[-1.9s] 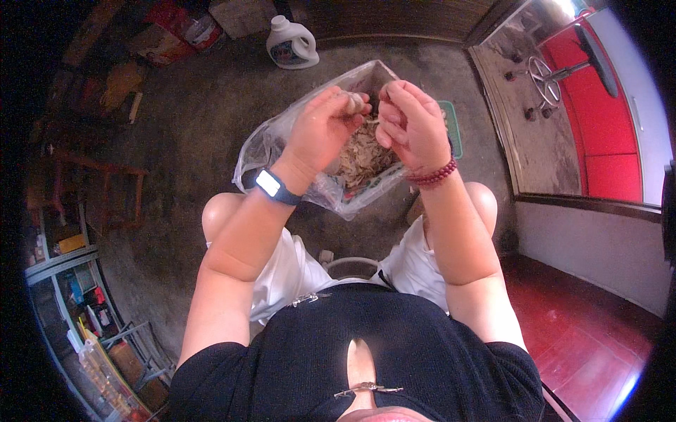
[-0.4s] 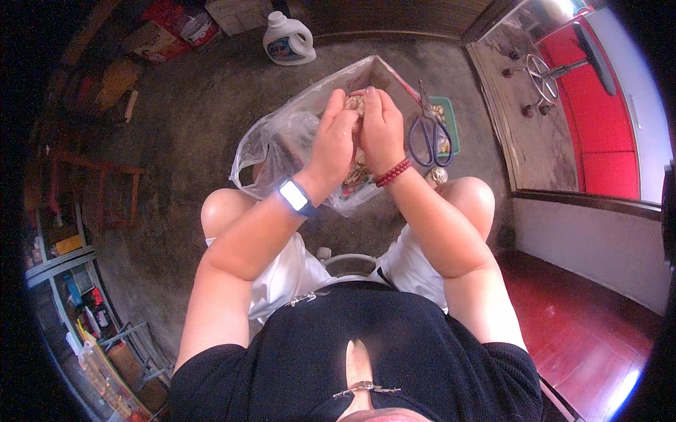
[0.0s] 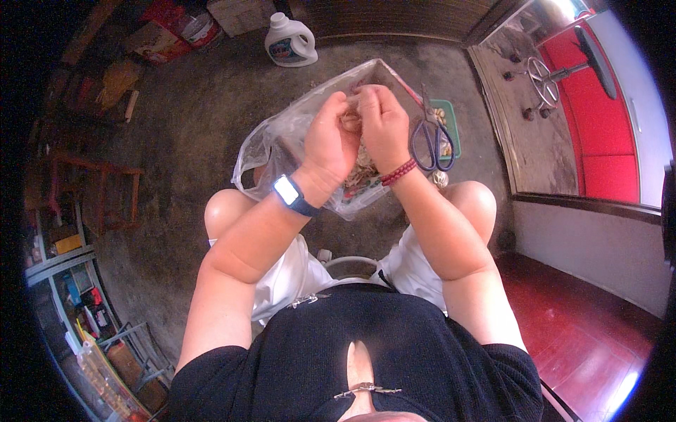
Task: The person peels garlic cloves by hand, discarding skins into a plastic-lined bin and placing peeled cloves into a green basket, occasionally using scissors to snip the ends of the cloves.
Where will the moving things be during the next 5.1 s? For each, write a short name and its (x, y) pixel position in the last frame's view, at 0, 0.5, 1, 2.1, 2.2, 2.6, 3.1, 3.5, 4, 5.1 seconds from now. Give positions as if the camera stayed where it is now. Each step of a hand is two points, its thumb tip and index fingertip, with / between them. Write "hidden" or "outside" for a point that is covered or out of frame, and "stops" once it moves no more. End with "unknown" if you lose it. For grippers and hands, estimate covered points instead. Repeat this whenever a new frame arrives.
handful of garlic cloves: (352, 111) (332, 117) (346, 100) (353, 124) (352, 121) (352, 119) (351, 121) (350, 124) (345, 123) (359, 115)
left hand: (339, 96)/(349, 97) (321, 91)/(341, 96) (326, 80)/(365, 83) (351, 97)/(363, 104) (350, 97)/(363, 104) (354, 92)/(366, 98) (357, 100)/(361, 102) (354, 103)/(361, 104) (352, 107)/(363, 92) (360, 103)/(371, 112)
right hand: (367, 91)/(361, 95) (334, 131)/(339, 112) (347, 119)/(365, 98) (367, 102)/(368, 112) (367, 103)/(368, 108) (354, 122)/(356, 98) (365, 114)/(360, 101) (367, 107)/(353, 106) (378, 94)/(363, 93) (370, 102)/(359, 94)

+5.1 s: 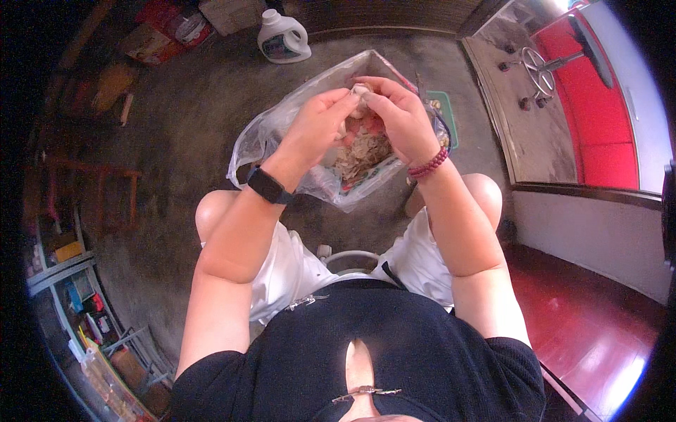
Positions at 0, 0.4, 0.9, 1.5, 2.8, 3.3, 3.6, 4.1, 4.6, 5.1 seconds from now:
handful of garlic cloves: (356, 105) (369, 101) (342, 124) (363, 111) (338, 120) (344, 130) (341, 124) (332, 118) (328, 121) (333, 129)
blue-handled scissors: (432, 116) (432, 116) (432, 116) (432, 116) (432, 116) (432, 116) (432, 116) (423, 117) (448, 97) (396, 139)
left hand: (356, 93)/(367, 102) (368, 109)/(371, 120) (346, 92)/(357, 100) (361, 106)/(366, 118) (330, 82)/(354, 99) (352, 98)/(363, 113) (344, 96)/(353, 103) (331, 95)/(345, 103) (331, 102)/(342, 106) (334, 118)/(347, 110)
right hand: (367, 92)/(355, 85) (379, 86)/(371, 92) (360, 94)/(357, 88) (373, 93)/(365, 104) (351, 109)/(357, 96) (365, 100)/(364, 101) (373, 98)/(372, 91) (426, 134)/(438, 121) (440, 113)/(456, 97) (390, 164)/(410, 134)

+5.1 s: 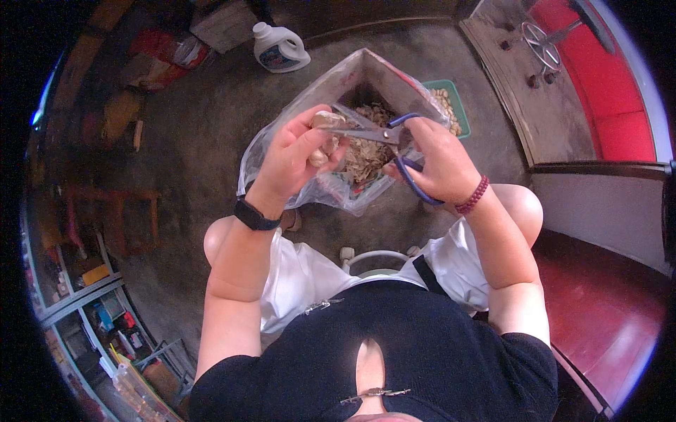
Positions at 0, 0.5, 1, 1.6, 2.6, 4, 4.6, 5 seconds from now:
handful of garlic cloves: (325, 137) (331, 144) (337, 150) (337, 159) (333, 151) (333, 143) (325, 136) (309, 120)
blue-handled scissors: (388, 139) (388, 146) (391, 152) (390, 162) (399, 145) (379, 73) (377, 67) (353, 58)
left hand: (324, 126)/(337, 116) (336, 133)/(350, 127) (342, 136)/(357, 136) (346, 141)/(359, 137) (336, 146)/(348, 140) (336, 125)/(344, 130) (326, 118)/(341, 126) (302, 99)/(315, 96)
right hand: (391, 165)/(408, 130) (385, 176)/(411, 151) (383, 181)/(409, 152) (396, 184)/(412, 169) (405, 160)/(417, 154) (392, 89)/(402, 77) (395, 79)/(399, 66) (332, 104)/(333, 84)

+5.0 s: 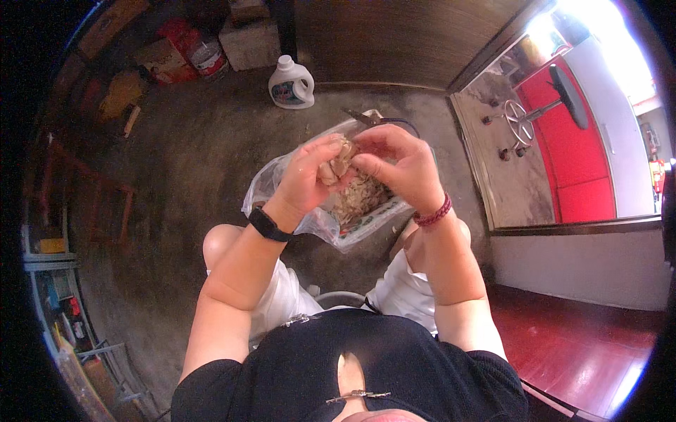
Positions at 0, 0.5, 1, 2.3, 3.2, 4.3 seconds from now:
handful of garlic cloves: (337, 162) (349, 169) (350, 160) (342, 163) (338, 150) (338, 150)
left hand: (336, 144)/(346, 144) (351, 143)/(361, 151) (350, 143)/(354, 150) (353, 153)/(350, 153) (355, 157)/(351, 152) (353, 151)/(350, 145)
right hand: (360, 155)/(363, 139) (366, 161)/(369, 145) (360, 155)/(368, 149) (362, 162)/(365, 153) (366, 158)/(363, 161) (367, 156)/(366, 161)

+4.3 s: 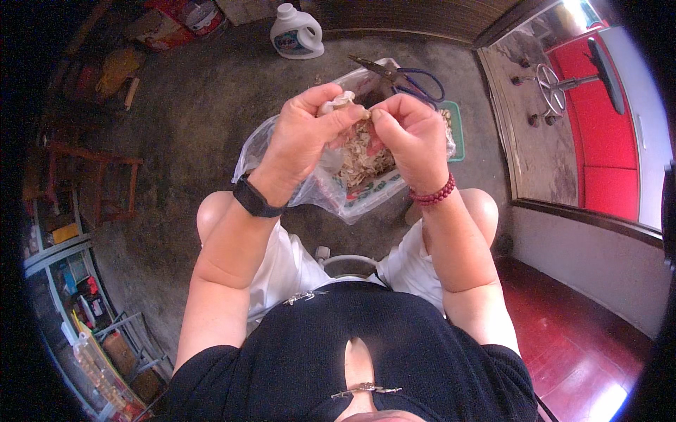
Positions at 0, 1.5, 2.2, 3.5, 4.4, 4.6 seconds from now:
handful of garlic cloves: (337, 108) (327, 126) (331, 122) (357, 145) (351, 134) (351, 139)
single garlic clove: (368, 113) (373, 115) (361, 110) (385, 126) hidden hidden
left hand: (356, 109)/(352, 101) (337, 99)/(330, 106) (349, 109)/(347, 107) (381, 137)/(378, 134) (354, 104)/(365, 112) (357, 105)/(368, 110)
right hand: (374, 115)/(373, 121) (368, 123)/(373, 120) (371, 121)/(373, 115) (404, 144)/(400, 135) (384, 127)/(385, 117) (368, 134)/(374, 117)

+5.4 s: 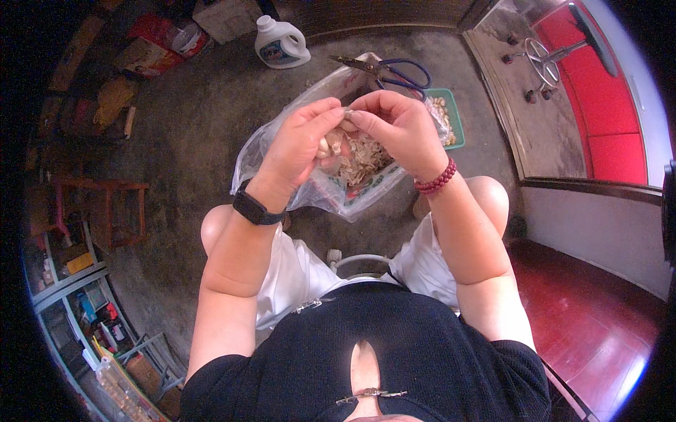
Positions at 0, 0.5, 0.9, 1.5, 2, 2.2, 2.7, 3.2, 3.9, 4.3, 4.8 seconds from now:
handful of garlic cloves: (335, 137) (328, 120) (315, 128) (328, 120) (321, 119) (319, 117) (329, 123) (331, 125) (329, 129) (326, 125) (322, 118)
left hand: (336, 107)/(347, 112) (338, 108)/(338, 101) (318, 103)/(311, 95) (340, 109)/(339, 104) (337, 108)/(329, 101) (341, 113)/(333, 105) (345, 116)/(342, 110) (347, 129)/(349, 118) (346, 127)/(349, 123) (326, 114)/(329, 105) (318, 106)/(318, 98)
right hand: (356, 115)/(354, 112) (359, 107)/(357, 100) (370, 98)/(359, 87) (360, 104)/(352, 98) (354, 108)/(349, 103) (356, 105)/(356, 103) (353, 105)/(356, 112) (363, 121)/(362, 132) (363, 123)/(352, 130) (356, 118)/(349, 121) (395, 84)/(399, 78)

